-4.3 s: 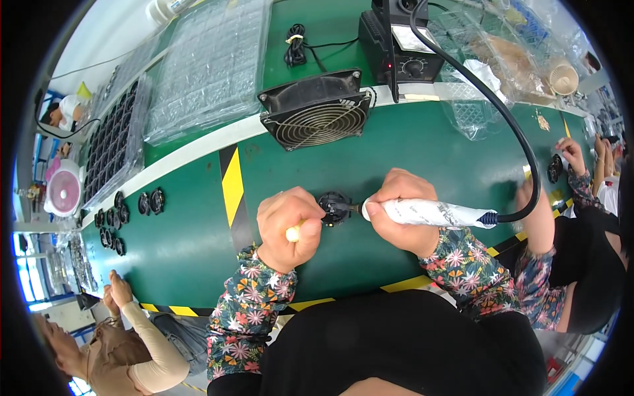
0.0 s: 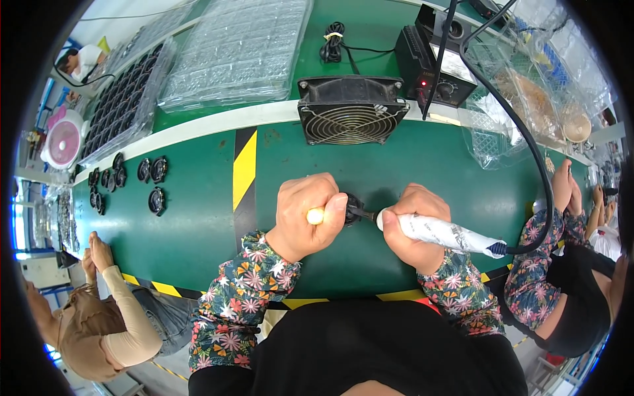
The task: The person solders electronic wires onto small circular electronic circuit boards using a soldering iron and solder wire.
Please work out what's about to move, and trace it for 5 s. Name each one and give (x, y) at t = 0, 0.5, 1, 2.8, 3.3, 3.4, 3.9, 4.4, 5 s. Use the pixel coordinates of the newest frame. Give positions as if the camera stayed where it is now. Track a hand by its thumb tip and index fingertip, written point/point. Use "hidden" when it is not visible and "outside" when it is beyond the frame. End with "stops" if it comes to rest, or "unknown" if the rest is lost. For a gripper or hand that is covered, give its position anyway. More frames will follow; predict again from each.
white-wrapped soldering iron: (432, 230) (434, 227) (432, 235) (443, 228) (470, 221) (469, 218) (450, 223) (454, 220) (445, 221)
yellow-handled screwdriver: hidden hidden (312, 209) (269, 225) (360, 227) (337, 221) (165, 248) (261, 218) (294, 224)
round black circuit board housing: (350, 208) (350, 208) (350, 208) (340, 198) (505, 183) (524, 182) stops
round black circuit board housing: (157, 201) (157, 201) (157, 201) (157, 201) (157, 201) (157, 201) (163, 199) (330, 198) (351, 203)
right hand: (389, 211)/(402, 217) (389, 213)/(403, 218) (389, 219)/(403, 222) (405, 205)/(418, 207) (451, 193)/(458, 195) (449, 192)/(456, 193) (419, 201)/(431, 201) (423, 199)/(432, 198) (409, 201)/(419, 204)

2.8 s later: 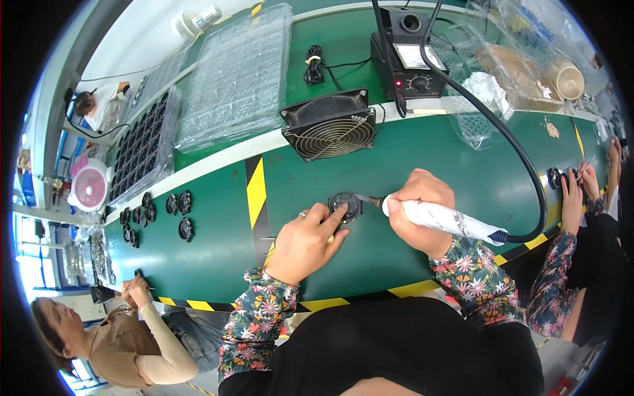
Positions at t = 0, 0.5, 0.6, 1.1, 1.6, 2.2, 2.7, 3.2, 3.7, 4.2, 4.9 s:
white-wrapped soldering iron: (432, 216) (458, 204) (458, 202) (440, 211) (444, 206) (434, 209) (432, 212) (427, 211) (425, 211) (423, 219) (418, 228)
yellow-handled screwdriver: (282, 239) (366, 230) (343, 228) (197, 271) (278, 234) (302, 234) (309, 219) stops
round black circuit board housing: (345, 207) (504, 161) (525, 154) stops
round black circuit board housing: (186, 230) (186, 230) (186, 230) (191, 229) (331, 207) (348, 209) stops
left hand: (348, 234)/(350, 214) (426, 242)/(430, 216) (412, 235)/(414, 218) (206, 224)/(198, 229) (334, 221)/(338, 204) (344, 228)/(348, 210) (331, 207)/(331, 208) (346, 204)/(336, 214) (330, 199)/(331, 213) (334, 196)/(330, 212) (338, 197)/(333, 212)
right hand: (392, 201)/(403, 201) (433, 181)/(441, 181) (432, 181)/(440, 181) (407, 195)/(417, 193) (410, 193)/(418, 190) (396, 197)/(406, 197) (388, 203)/(399, 205) (385, 201)/(394, 204) (382, 202)/(392, 204) (379, 207)/(391, 209) (377, 214)/(389, 216)

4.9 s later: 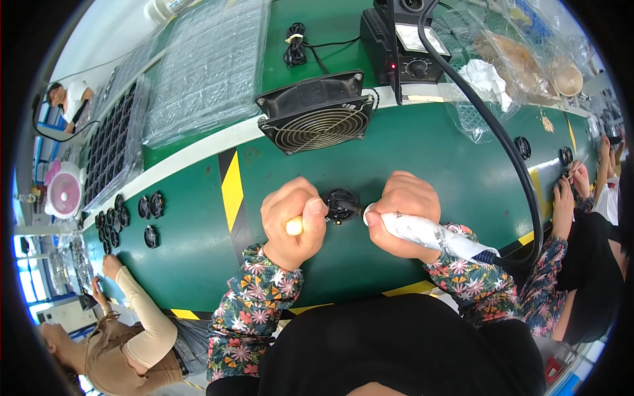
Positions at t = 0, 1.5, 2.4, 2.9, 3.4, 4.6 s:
white-wrapped soldering iron: (418, 231) (423, 222) (430, 217) stops
yellow-handled screwdriver: (295, 226) (288, 212) (298, 214) (300, 213) (302, 213) hidden
left hand: (327, 197)/(322, 213) (314, 187)/(318, 205) (328, 189)/(317, 205) unknown
right hand: (372, 215)/(385, 217) (374, 211)/(390, 213) (379, 207)/(397, 211) stops

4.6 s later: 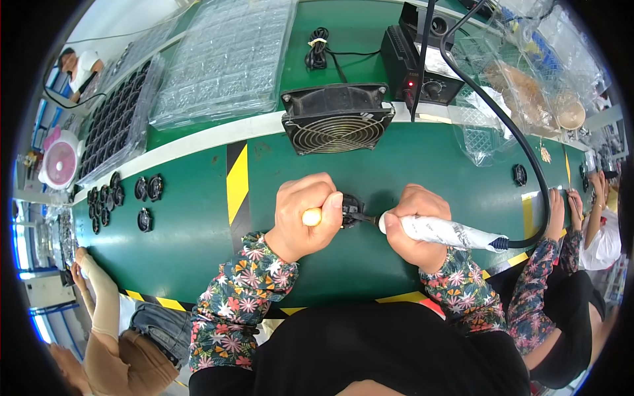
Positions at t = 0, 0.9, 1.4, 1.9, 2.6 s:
white-wrapped soldering iron: (434, 230) (434, 238) (429, 232) (428, 237) (423, 239)
yellow-handled screwdriver: hidden (311, 216) (310, 212) (311, 214) (289, 232)
right hand: (391, 215)/(405, 218) (389, 219)/(402, 224) (384, 217)/(396, 220) (381, 219)/(394, 222) (378, 221)/(391, 224)

